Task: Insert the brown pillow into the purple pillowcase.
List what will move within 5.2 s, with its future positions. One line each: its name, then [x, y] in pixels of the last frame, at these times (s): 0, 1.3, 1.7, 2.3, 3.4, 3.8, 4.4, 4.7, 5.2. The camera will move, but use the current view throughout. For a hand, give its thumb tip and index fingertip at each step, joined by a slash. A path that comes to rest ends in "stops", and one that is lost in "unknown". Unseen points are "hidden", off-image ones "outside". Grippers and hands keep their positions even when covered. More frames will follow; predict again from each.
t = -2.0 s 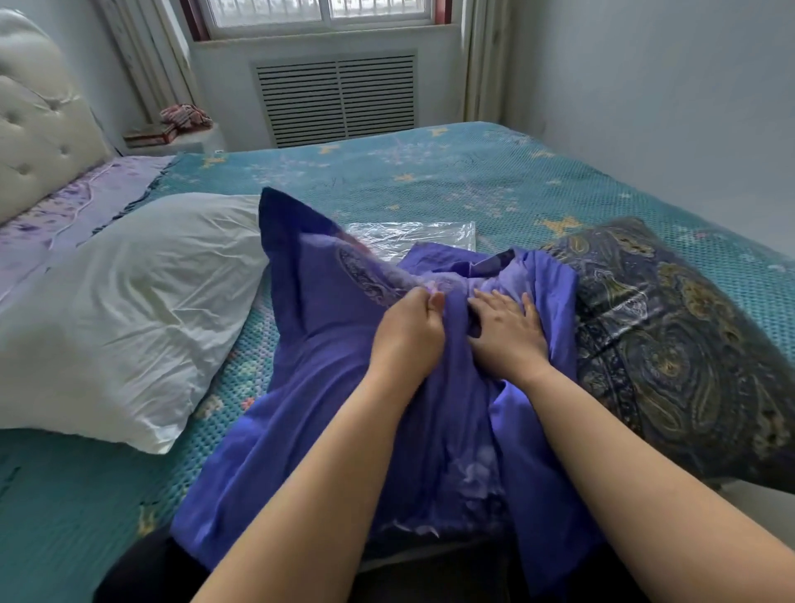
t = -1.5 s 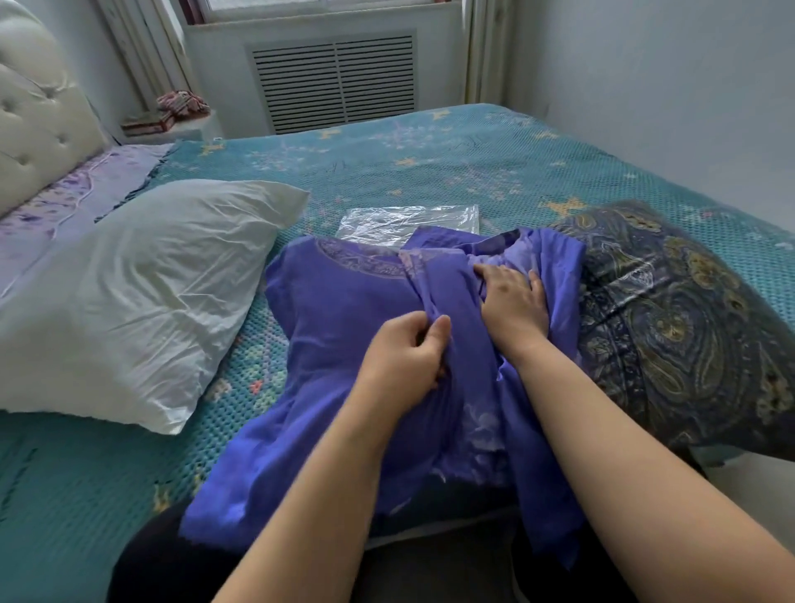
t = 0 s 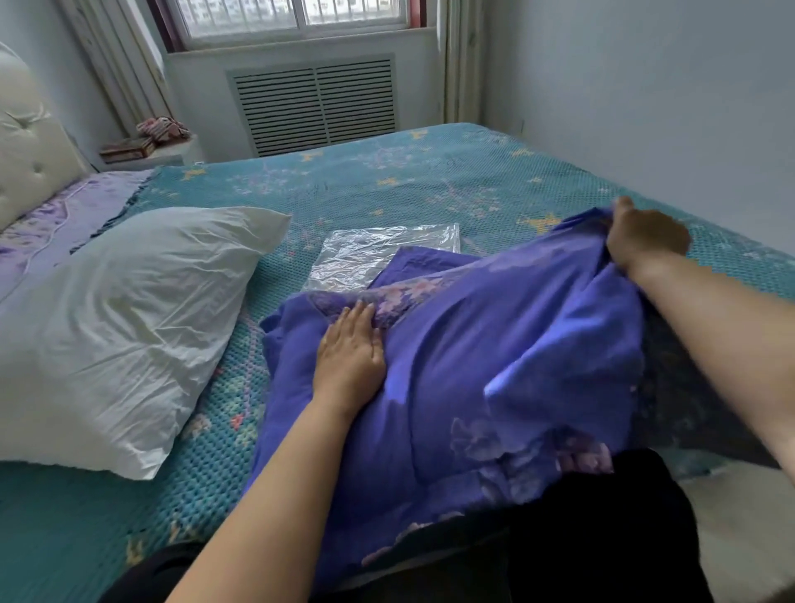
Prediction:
brown patterned pillow: [677, 392] [566, 301] [598, 325] [584, 333] [593, 321] [382, 389] [375, 373] [403, 352] [278, 455]
purple floral pillowcase: [453, 373] [360, 324] [379, 339] [373, 332] [374, 326] [336, 243] [319, 265] [326, 266] [356, 300]
left hand: [373, 329]/[365, 302] [287, 322]/[269, 303] [306, 341]/[283, 315] [242, 411]/[198, 437] [255, 332]/[303, 352] [321, 229]/[314, 220] [306, 292]/[307, 303] [376, 337]/[340, 296] [394, 362]/[373, 384]
right hand: [616, 212]/[619, 205] [444, 308]/[493, 303] [549, 329]/[554, 334] [503, 358]/[507, 361] [520, 278]/[536, 292] [405, 296]/[409, 287] [401, 310]/[418, 330] [455, 264]/[429, 261] [531, 302]/[539, 290]

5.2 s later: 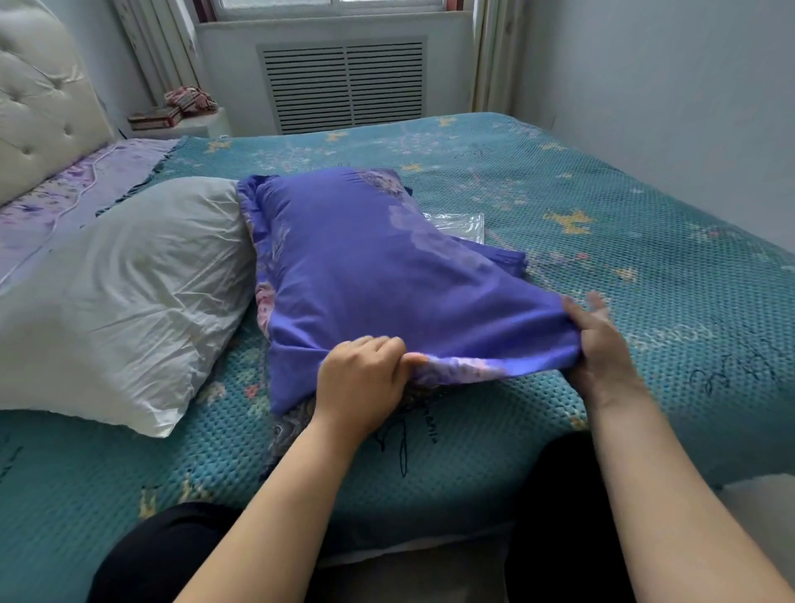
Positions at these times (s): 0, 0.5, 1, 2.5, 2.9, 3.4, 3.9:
brown patterned pillow: [293, 425] [308, 429] [321, 433] hidden hidden hidden [501, 234]
purple floral pillowcase: [379, 280] [376, 295] [370, 296] [359, 323] [361, 314] [370, 312] [428, 238]
left hand: [415, 344]/[391, 365] [419, 370]/[386, 397] [288, 361]/[283, 387] [261, 460]/[262, 475] [235, 442]/[217, 418] [367, 444]/[335, 375] [458, 402]/[461, 383]
right hand: [557, 295]/[566, 285] [473, 281]/[474, 251] [396, 357]/[415, 307] [395, 289]/[417, 291] [413, 363]/[446, 312] [451, 372]/[509, 354] [419, 282]/[428, 273]

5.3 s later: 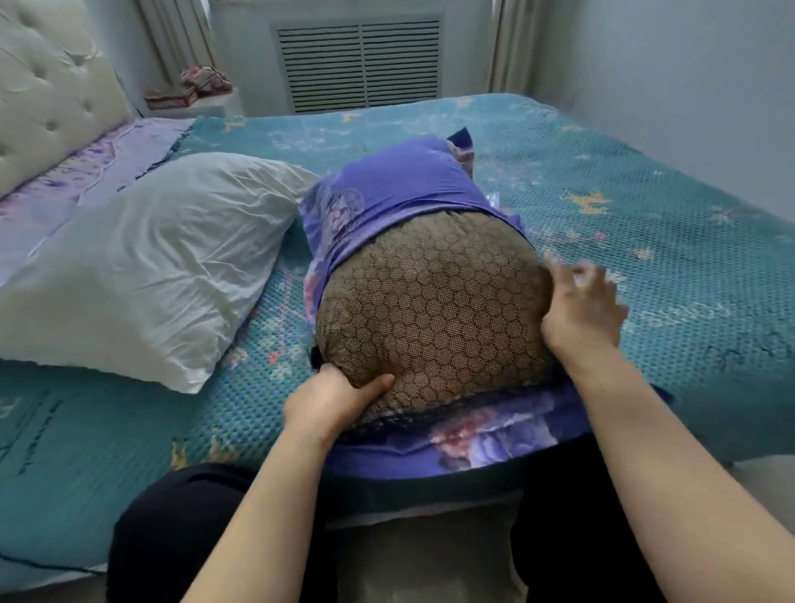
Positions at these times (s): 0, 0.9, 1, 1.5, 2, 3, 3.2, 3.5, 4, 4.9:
brown patterned pillow: [435, 305] [433, 351] [433, 355] [436, 359] [437, 359] [443, 339] [441, 328] [420, 338] [446, 308] [447, 267]
purple floral pillowcase: [397, 199] [413, 201] [408, 200] [396, 216] [410, 229] [405, 227] [401, 216] [406, 231] [401, 219] [402, 212]
left hand: [392, 375]/[342, 369] [386, 253]/[392, 240] [397, 276]/[403, 269] [405, 306]/[409, 313] [374, 310]/[374, 305] [338, 321]/[350, 276] [403, 310]/[392, 282] [403, 379]/[378, 336] [366, 342]/[358, 379] [385, 374]/[369, 357]
right hand: [556, 301]/[548, 260] [416, 302]/[421, 283] [419, 301]/[428, 292] [454, 277]/[443, 255] [503, 296]/[498, 298] [534, 278]/[526, 266] [461, 270]/[448, 239] [436, 340]/[427, 333] [393, 431]/[413, 329] [426, 284]/[429, 284]

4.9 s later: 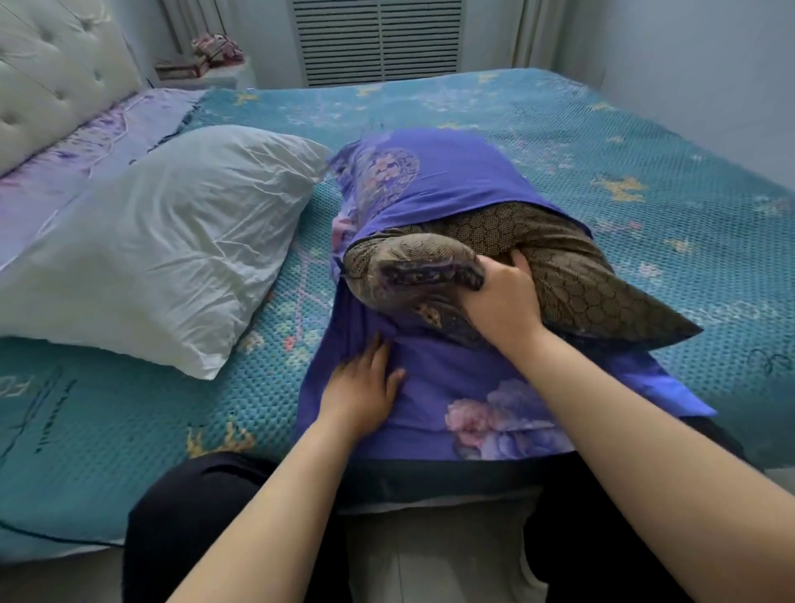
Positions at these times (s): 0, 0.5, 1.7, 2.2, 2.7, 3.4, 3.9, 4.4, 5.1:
brown patterned pillow: [478, 255] [466, 227] [466, 217] [469, 254] [534, 248] [519, 263] [512, 250] [515, 256] [492, 219]
purple floral pillowcase: [429, 193] [427, 320] [404, 306] [433, 173] [432, 174] [417, 189] [409, 187] [414, 194] [395, 186]
left hand: [407, 366]/[388, 346] [402, 315]/[397, 310] [485, 310]/[459, 296] [401, 267]/[399, 271] [436, 286]/[425, 285] [425, 320]/[417, 321] [421, 315]/[414, 304] [433, 297]/[403, 307] [427, 268]/[404, 274]
right hand: [455, 273]/[457, 272] [450, 201]/[468, 210] [411, 205]/[428, 205] [425, 244]/[438, 245] [456, 270]/[439, 230] [449, 298]/[419, 271] [445, 296]/[416, 289] [448, 316]/[457, 287] [441, 280]/[432, 294]

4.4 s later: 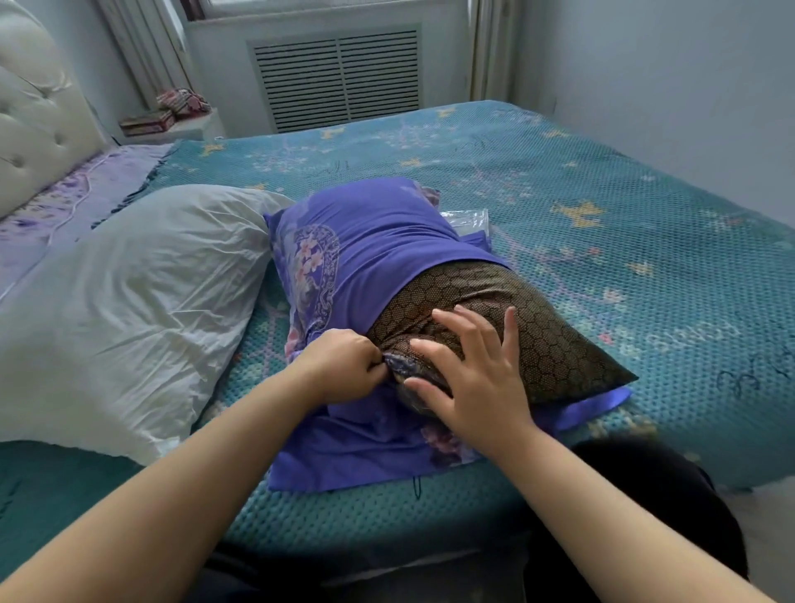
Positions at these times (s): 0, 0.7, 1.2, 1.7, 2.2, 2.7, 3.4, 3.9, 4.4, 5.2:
brown patterned pillow: [472, 311] [444, 279] [440, 295] [372, 283] [356, 276] [367, 296] [339, 291] [312, 280] [315, 261] [375, 306]
purple floral pillowcase: [366, 255] [343, 252] [322, 258] [413, 400] [395, 391] [414, 419] [392, 403] [376, 396] [344, 370] [360, 361]
left hand: [393, 360]/[367, 368] [381, 335]/[360, 341] [377, 360]/[348, 346] [393, 335]/[380, 271] [363, 310]/[346, 247] [392, 352]/[395, 342] [374, 389]/[358, 342] [345, 357]/[337, 334] [308, 329]/[288, 293] [352, 341]/[341, 298]
right hand: [409, 380]/[417, 348] [400, 341]/[391, 360] [490, 356]/[573, 297] [502, 312]/[503, 299] [419, 322]/[417, 329] [467, 308]/[434, 328] [408, 335]/[404, 315] [384, 304]/[359, 280] [359, 325]/[382, 310] [377, 363]/[411, 363]

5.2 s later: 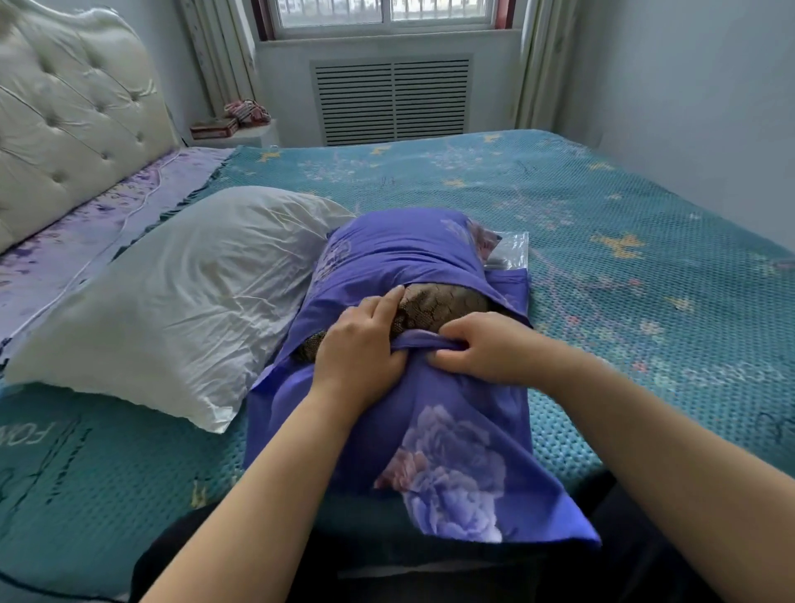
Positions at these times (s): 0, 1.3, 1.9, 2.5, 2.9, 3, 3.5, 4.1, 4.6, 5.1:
purple floral pillowcase: [410, 354] [428, 352] [424, 359] [428, 361] [428, 372] [428, 371] [428, 367] [417, 347] [416, 351] [417, 354]
left hand: [404, 335]/[397, 297] [401, 325]/[390, 327] [347, 353]/[339, 357] [367, 323]/[371, 327] [387, 350]/[391, 358] [373, 349]/[353, 364] [341, 312]/[354, 322] [418, 316]/[404, 294] [458, 376]/[450, 340] [496, 401]/[486, 360]
right hand: [427, 356]/[457, 360] [448, 334]/[453, 344] [487, 355]/[509, 364] [497, 316]/[491, 310] [474, 339]/[470, 352] [483, 347]/[509, 358] [492, 303]/[509, 334] [463, 305]/[480, 291] [526, 388]/[528, 394] [525, 437]/[548, 478]

